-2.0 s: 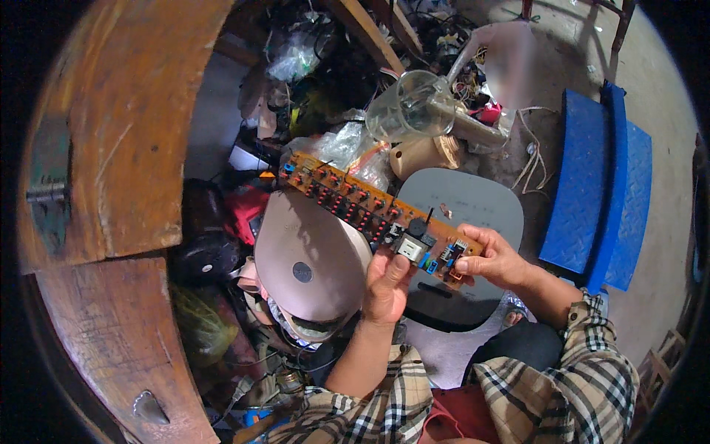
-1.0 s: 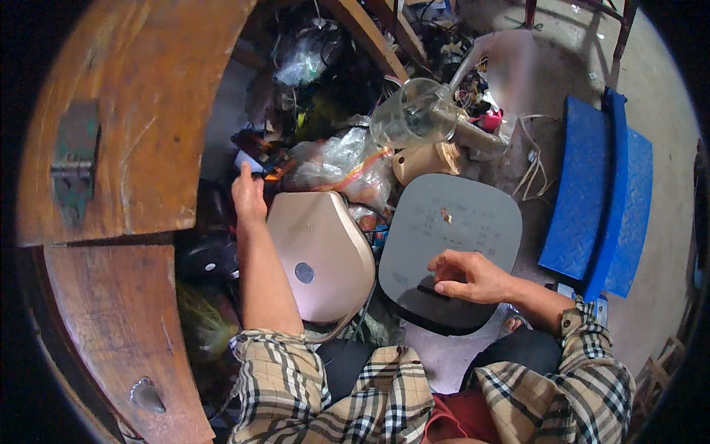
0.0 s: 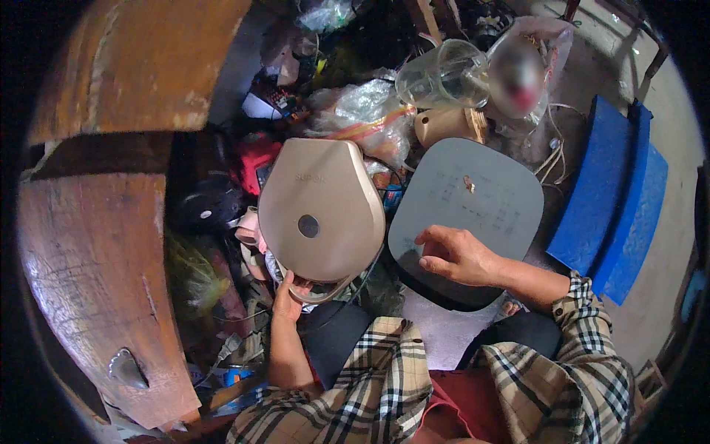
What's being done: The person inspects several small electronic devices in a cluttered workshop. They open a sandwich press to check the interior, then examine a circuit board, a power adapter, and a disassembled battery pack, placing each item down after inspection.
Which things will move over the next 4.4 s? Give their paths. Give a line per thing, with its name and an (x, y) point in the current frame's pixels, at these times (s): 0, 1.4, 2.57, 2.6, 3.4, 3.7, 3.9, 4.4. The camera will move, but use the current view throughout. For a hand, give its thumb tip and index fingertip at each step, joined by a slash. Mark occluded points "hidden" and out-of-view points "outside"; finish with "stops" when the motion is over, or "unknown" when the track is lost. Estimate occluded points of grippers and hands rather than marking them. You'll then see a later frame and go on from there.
clear plastic jug: (442, 75) (382, 55) (223, 100) (221, 103) (264, 123) stops
rose-gold sandwich press: (321, 213) (321, 214) (312, 231) (312, 230) (322, 214) (328, 214) (333, 213) (311, 214)
left hand: (290, 269)/(297, 268) (306, 285)/(303, 287) (307, 285)/(310, 274) (308, 284)/(310, 273) (308, 280)/(307, 278) (304, 284)/(302, 284) (300, 280)/(304, 269) (280, 276)/(299, 260)
right hand: (426, 262)/(424, 243) (415, 77)/(410, 83) (247, 134)/(251, 136) (245, 135)/(248, 134) (342, 159)/(343, 148) (344, 185)/(358, 187) (342, 192)/(351, 192) (320, 206)/(333, 186)

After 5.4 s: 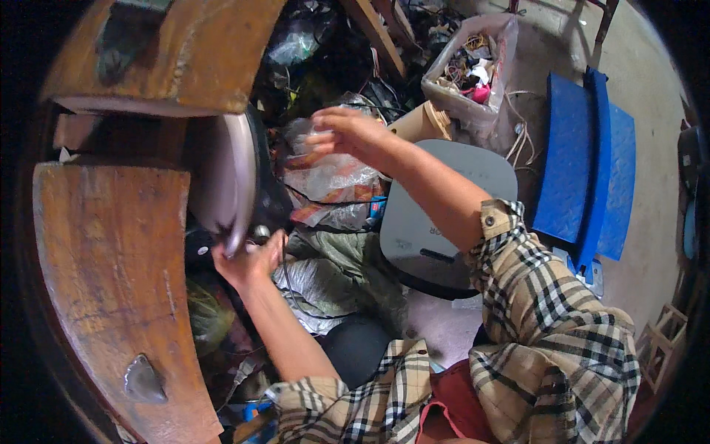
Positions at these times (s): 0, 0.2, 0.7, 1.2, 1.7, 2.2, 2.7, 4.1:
rose-gold sandwich press: (235, 178) (227, 152) (239, 116) (242, 122) stops
green woven sack: (338, 277) (338, 277) (338, 277) (338, 277) (310, 256) (319, 289) stops
left hand: (219, 238)/(231, 217) (210, 183)/(223, 174) (238, 158)/(251, 169) (277, 263)/(275, 269) (216, 136)/(207, 118) (196, 157)/(188, 147) (201, 165)/(194, 161) (336, 234)/(337, 219)
right hand: (316, 116)/(311, 118) (354, 93)/(345, 97) (443, 23)/(426, 24) (445, 26)/(434, 29) (434, 36)/(423, 38) (414, 48)/(409, 52) (394, 60)/(392, 66) (416, 122)/(440, 117)

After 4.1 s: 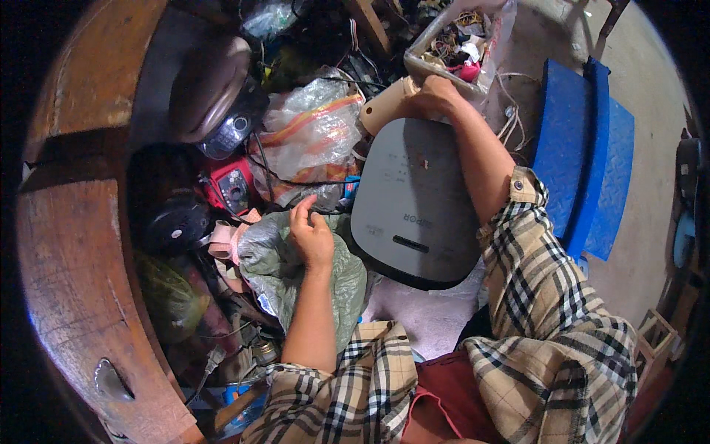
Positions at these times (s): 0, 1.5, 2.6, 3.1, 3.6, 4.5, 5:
beige plastic cylinder: (390, 104) (387, 105) (318, 113) (279, 159) (158, 111) (160, 95) (160, 95)
left hand: (312, 214)/(313, 198) (375, 113)/(378, 118) (258, 137)/(304, 112) (262, 189)/(279, 153) (144, 122)/(164, 111) (325, 163)/(301, 141) (322, 170)/(304, 149)
right hand: (402, 98)/(427, 93) (397, 94)/(420, 97) (344, 75)/(346, 61) (262, 117)/(274, 84) (338, 31)/(353, 30) (391, 59)/(396, 57) (350, 81)/(340, 64)

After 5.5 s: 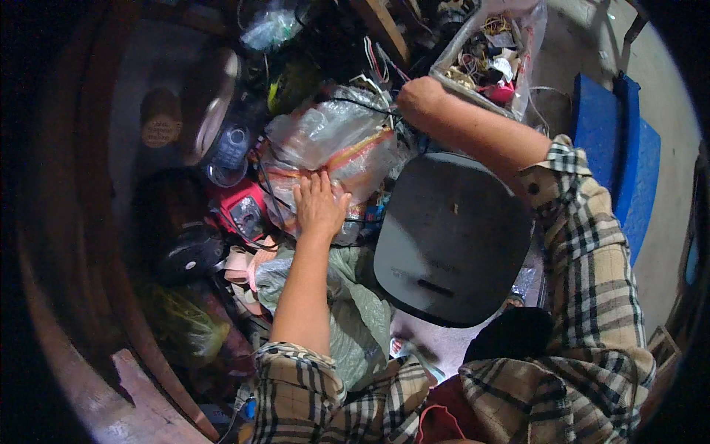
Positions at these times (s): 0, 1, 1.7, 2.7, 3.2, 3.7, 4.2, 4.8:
black and grey battery pack case with cable: hidden hidden hidden (376, 80) (376, 113) (367, 145) (365, 143) (337, 149)
black power cord with plug: hidden hidden hidden (388, 64) (383, 112) (378, 232) (394, 257) (390, 259)
left hand: (348, 194)/(322, 169) (348, 198)/(327, 177) (349, 195)/(327, 181) (348, 193)/(323, 169) (346, 186)/(325, 160) (313, 172)/(315, 159) (325, 187)/(345, 178) (309, 195)/(326, 187)
right hand: (412, 115)/(413, 108) (346, 108)/(350, 101) (356, 93)/(379, 82) (392, 60)/(395, 69) (397, 105)/(405, 117) (374, 148)/(390, 150) (365, 147)/(391, 157) (387, 186)/(394, 176)

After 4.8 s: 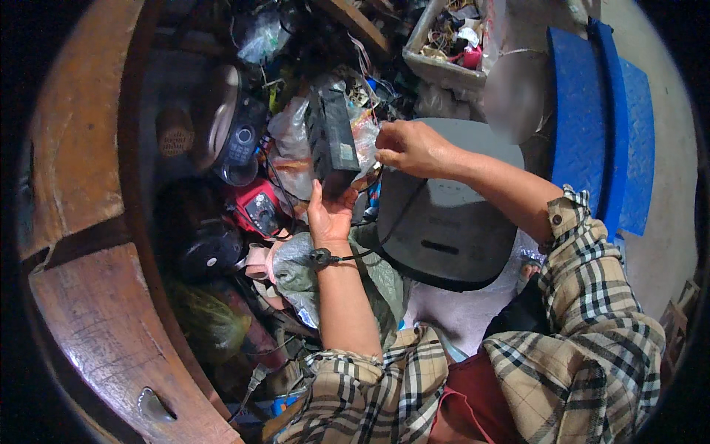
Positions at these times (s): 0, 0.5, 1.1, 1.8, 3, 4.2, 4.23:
black and grey battery pack case with cable: (334, 135) (315, 143) (313, 144) (312, 147) (305, 202) (266, 305) (267, 298)
black power cord with plug: (394, 228) (407, 224) (416, 221) (409, 214) hidden hidden hidden
left hand: (313, 180)/(329, 172) (325, 180)/(302, 164) (324, 180)/(297, 173) (320, 177)/(294, 175) (277, 249)/(282, 239) (259, 338)/(263, 321) (260, 336)/(264, 319)
right hand: (380, 155)/(386, 147) (391, 160)/(393, 149) (431, 201)/(419, 185) (423, 199)/(418, 194) (355, 102)/(363, 98) (365, 44)/(373, 36) (366, 33)/(376, 25)

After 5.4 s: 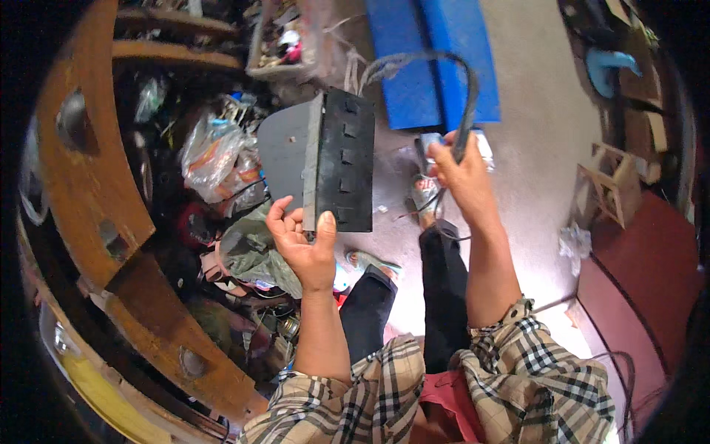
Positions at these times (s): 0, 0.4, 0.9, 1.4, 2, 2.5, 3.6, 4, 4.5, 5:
black and grey battery pack case with cable: (338, 163) (433, 171) (519, 135) (648, 121) (483, 187) (596, 187) (549, 173) (556, 161) (635, 62) hidden
black rectangular case lid: hidden hidden hidden (654, 209) (633, 216) (669, 287) (621, 218) (626, 203) (662, 100) hidden
left hand: (327, 214)/(291, 198) (434, 238)/(442, 202) (553, 222)/(569, 199) (694, 209)/(585, 51) (464, 279)/(505, 162) (602, 240)/(585, 129) (555, 198)/(551, 139) (564, 184)/(556, 132) (656, 55)/(619, 50) unknown
right hand: (433, 145)/(445, 140) (463, 158)/(435, 157) (548, 131)/(493, 114) unknown

